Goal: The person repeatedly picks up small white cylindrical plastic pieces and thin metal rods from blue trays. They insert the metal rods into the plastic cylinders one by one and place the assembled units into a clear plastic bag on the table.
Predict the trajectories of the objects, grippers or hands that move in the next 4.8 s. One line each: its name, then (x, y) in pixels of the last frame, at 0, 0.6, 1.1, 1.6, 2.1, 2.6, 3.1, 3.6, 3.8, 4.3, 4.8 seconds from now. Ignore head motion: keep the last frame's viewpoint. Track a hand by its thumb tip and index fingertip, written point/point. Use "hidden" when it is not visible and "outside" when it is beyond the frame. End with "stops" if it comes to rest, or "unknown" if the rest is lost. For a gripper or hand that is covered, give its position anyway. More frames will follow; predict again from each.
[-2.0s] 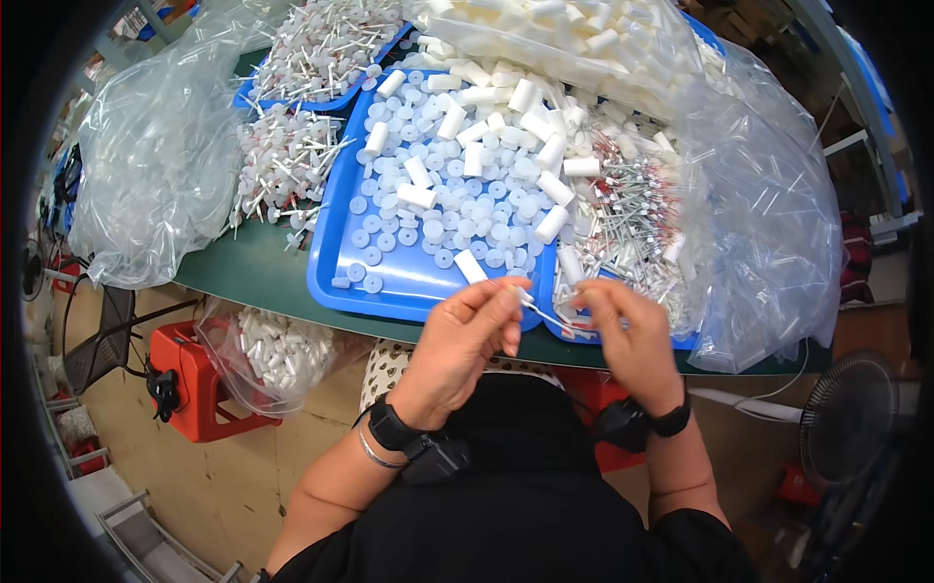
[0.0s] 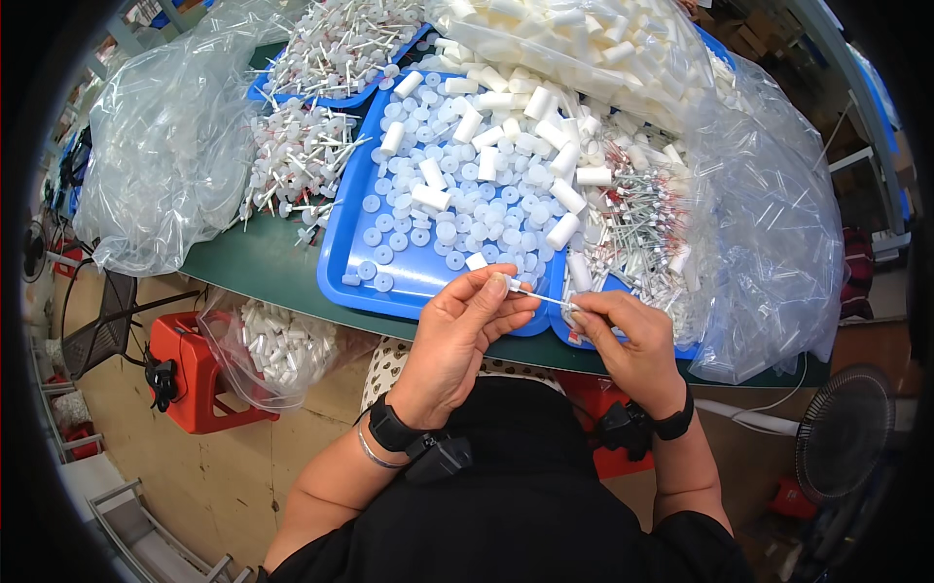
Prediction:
translucent round plastic cap: hidden hidden hidden hidden hidden hidden (528, 251) (540, 272) (551, 281) (567, 294) (531, 264)
thin metal rod with red tip: hidden hidden hidden hidden hidden (630, 270) (610, 289) (580, 281) (574, 289) (574, 298) (551, 284)
right hand: (581, 317)/(579, 304) (579, 317)/(579, 301) (569, 321)/(562, 310) (647, 277)/(648, 265) (607, 277)/(613, 273) (631, 275)/(636, 267) (620, 296)/(629, 290) (601, 300)/(610, 292) (592, 305)/(599, 299) (583, 300)/(574, 311) (596, 298)/(597, 295)

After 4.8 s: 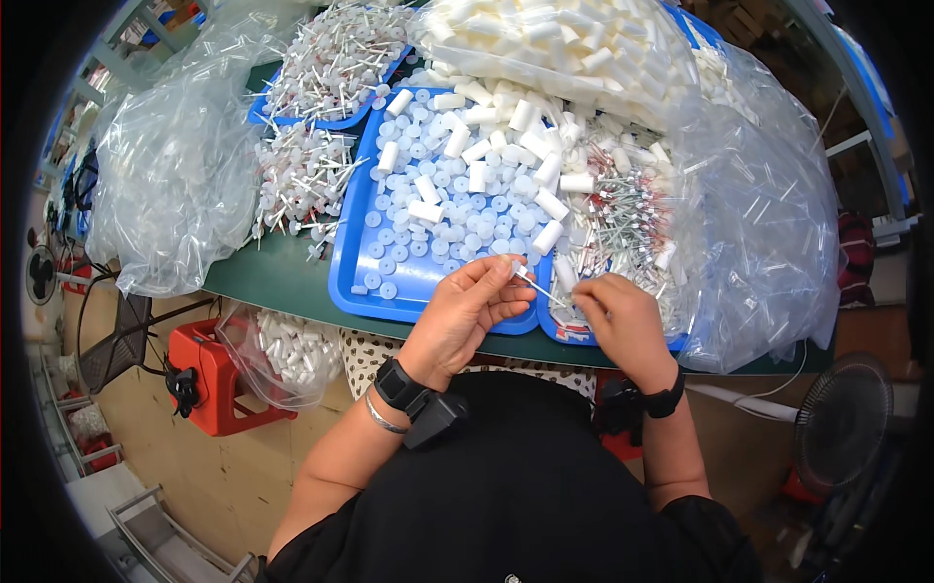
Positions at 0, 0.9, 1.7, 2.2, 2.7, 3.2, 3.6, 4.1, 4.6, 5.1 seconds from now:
translucent round plastic cap: (518, 270) (517, 266) (536, 284) hidden hidden hidden hidden hidden hidden hidden
translucent round plastic cap: hidden hidden hidden hidden hidden hidden (519, 263) (556, 293) (545, 288) (549, 292)
thin metal rod with red tip: hidden hidden hidden hidden hidden hidden hidden (614, 288) (605, 288) (570, 298)
left hand: (503, 263)/(523, 262) (504, 261)/(523, 257) (524, 283)/(541, 269) (323, 162)/(342, 156) (499, 271)/(505, 244) (500, 256)/(501, 235) (512, 261)/(522, 251) (544, 285)/(564, 283) (529, 280)/(555, 280) (536, 288)/(552, 276)
right hand: (582, 297)/(583, 293) (574, 304)/(577, 297) (564, 297)/(559, 301) (592, 283)/(594, 268) (600, 279)/(602, 270) (603, 279)/(600, 270) (611, 290)/(607, 284) (613, 293)/(610, 281) (604, 294)/(601, 281) (583, 310)/(582, 299)

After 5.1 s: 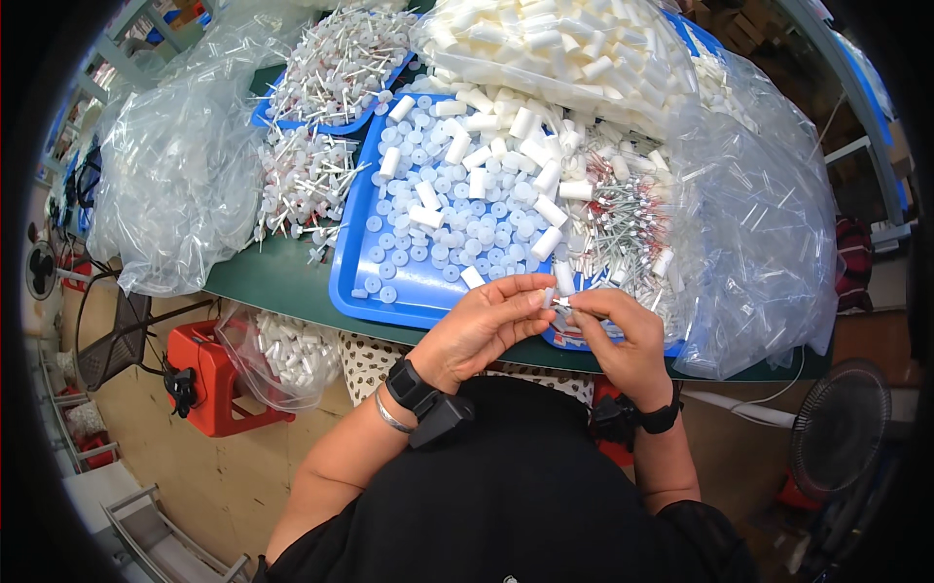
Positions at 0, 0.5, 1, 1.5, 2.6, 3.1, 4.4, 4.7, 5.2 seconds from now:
translucent round plastic cap: (547, 297) (547, 296) (520, 271) (520, 272) (535, 287) hidden hidden hidden hidden
thin metal rod with red tip: (568, 303) (557, 299) (545, 287) (545, 283) (558, 297) hidden hidden hidden hidden
thin metal rod with red tip: hidden hidden hidden hidden hidden hidden (641, 265) (627, 271) (615, 274)
left hand: (535, 293)/(551, 282) (536, 299)/(551, 293) (506, 269)/(524, 268) (512, 275)/(523, 260) (527, 289)/(538, 273) (430, 215)/(441, 194) (506, 284)/(513, 271) (502, 285)/(510, 272) (500, 285)/(506, 266)
right hand: (581, 315)/(579, 305) (574, 314)/(570, 298) (567, 308)/(575, 308) (574, 308)/(579, 304) (573, 305)/(577, 300) (590, 292)/(584, 283) (642, 267)/(635, 257) (628, 272)/(620, 263) (616, 273)/(611, 270)

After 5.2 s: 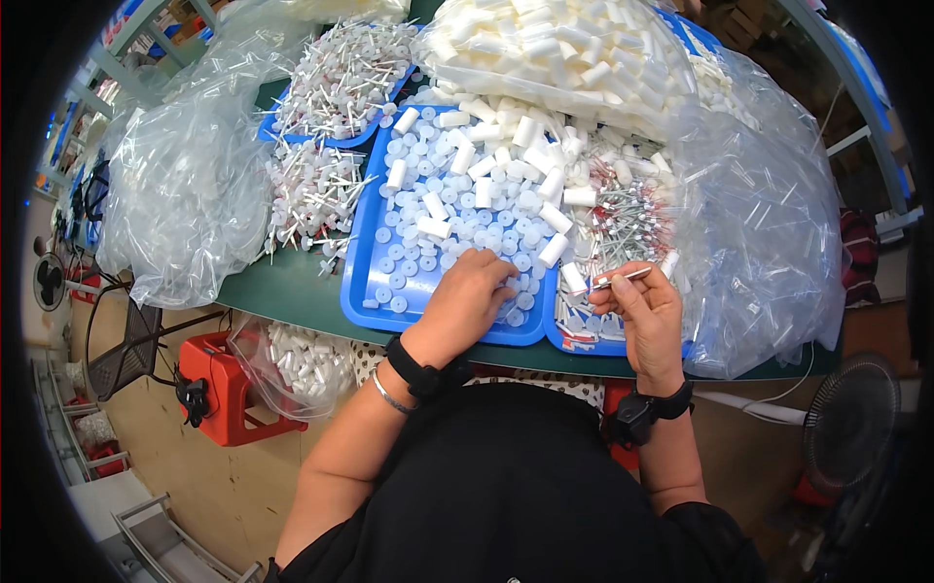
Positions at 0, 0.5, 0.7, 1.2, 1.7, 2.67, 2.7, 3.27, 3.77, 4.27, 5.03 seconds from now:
translucent round plastic cap: hidden (531, 286) (538, 296) (543, 302) (542, 302) (510, 274) (509, 272) (522, 275) (522, 279) (547, 300) hidden
thin metal rod with red tip: (620, 278) (614, 286) (605, 286) (602, 286) (571, 310) (531, 295) (532, 295) (545, 290) (547, 293) (558, 305) hidden
left hand: (508, 292)/(513, 274) (519, 273)/(535, 274) (523, 282)/(545, 286) (528, 288)/(547, 291) (529, 293)/(544, 289) (496, 268)/(514, 268) (497, 268)/(515, 268) (509, 270)/(527, 266) (510, 274)/(527, 271) (538, 301)/(552, 288) (471, 270)/(472, 249)
right hand: (621, 277)/(616, 274) (614, 284)/(607, 281) (605, 284)/(597, 281) (601, 284)/(595, 281) (564, 313)/(566, 303) (613, 290)/(612, 283) (615, 292)/(613, 284) (590, 312)/(592, 302) (582, 313)/(586, 306) (572, 307)/(558, 313) (646, 310)/(647, 303)

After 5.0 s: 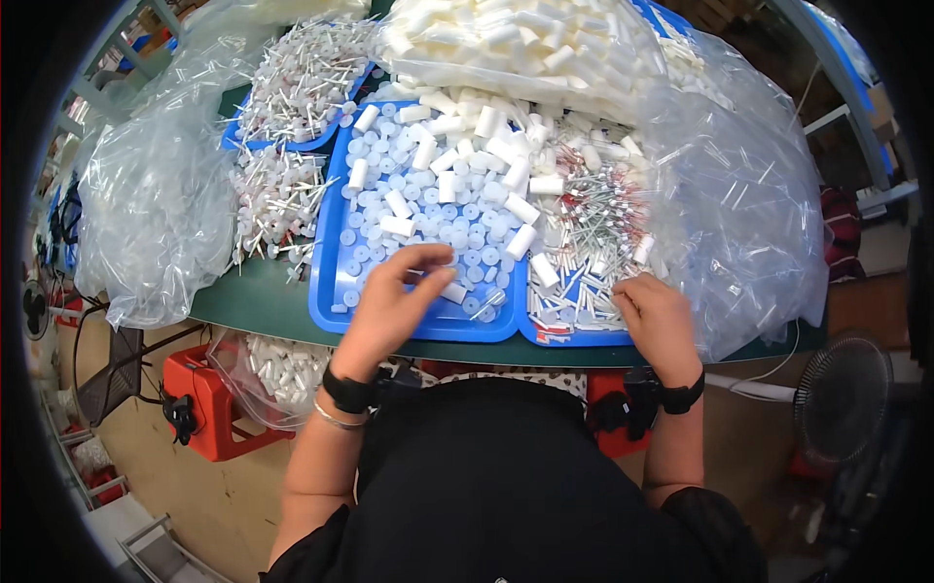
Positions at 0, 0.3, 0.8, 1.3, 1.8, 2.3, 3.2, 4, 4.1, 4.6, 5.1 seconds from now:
translucent round plastic cap: hidden hidden hidden (521, 298) (519, 297) (516, 293) (515, 292) (528, 298) (529, 298) (487, 268) (493, 277)
thin metal rod with red tip: hidden hidden (624, 255) (584, 279) (580, 275) (576, 280) (564, 296) (536, 302) (535, 301) (507, 285) (515, 290)
left hand: (439, 268)/(439, 246) (477, 288)/(480, 271) (478, 291)/(475, 280) (501, 284)/(517, 287) (501, 281)/(524, 295) (496, 278)/(522, 292) (496, 280)/(515, 290) (514, 296)/(529, 296) (517, 296)/(532, 295) (471, 264)/(491, 268) (477, 272)/(494, 268)
right hand: (623, 298)/(623, 292) (615, 291)/(617, 297) (618, 270)/(615, 258) (579, 286)/(572, 276) (573, 280)/(568, 272) (570, 285)/(568, 275) (555, 303)/(558, 289) (537, 320)/(539, 314) (540, 312)/(543, 309) (603, 296)/(602, 286) (578, 303)/(588, 305)

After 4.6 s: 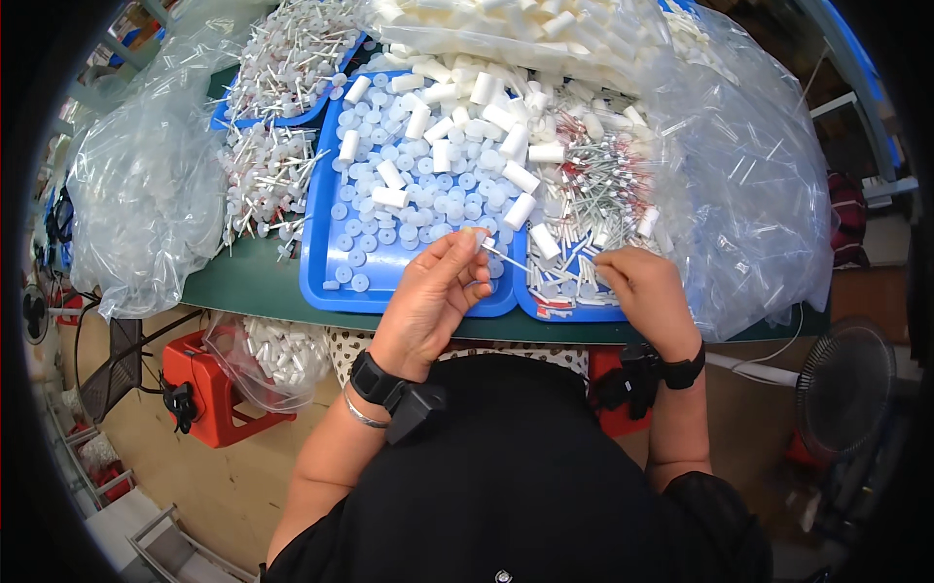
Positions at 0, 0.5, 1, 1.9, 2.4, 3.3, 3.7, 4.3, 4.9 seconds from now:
translucent round plastic cap: (483, 239) (489, 248) (490, 250) (498, 253) (516, 266) hidden hidden hidden hidden
thin metal rod with red tip: (505, 257) (513, 262) (517, 263) (527, 266) (527, 271) hidden hidden hidden hidden
translucent round plastic cap: hidden hidden hidden hidden hidden hidden hidden (482, 231) (516, 270)
thin metal rod with red tip: hidden hidden hidden hidden hidden hidden hidden (652, 238) (583, 263)
left hand: (466, 235)/(487, 239) (473, 243)/(491, 239) (473, 245)/(493, 243) (482, 249)/(500, 245) (506, 266)/(519, 256) (414, 212)/(415, 195) (448, 243)/(452, 222) (467, 225)/(489, 219) (497, 259)/(523, 258)
right hand: (606, 269)/(604, 259) (580, 276)/(590, 278) (568, 276)/(571, 268) (557, 282)/(562, 274) (539, 270)/(532, 286) (617, 266)/(629, 261) (631, 252)/(636, 255) (641, 243)/(639, 235) (577, 270)/(573, 256)

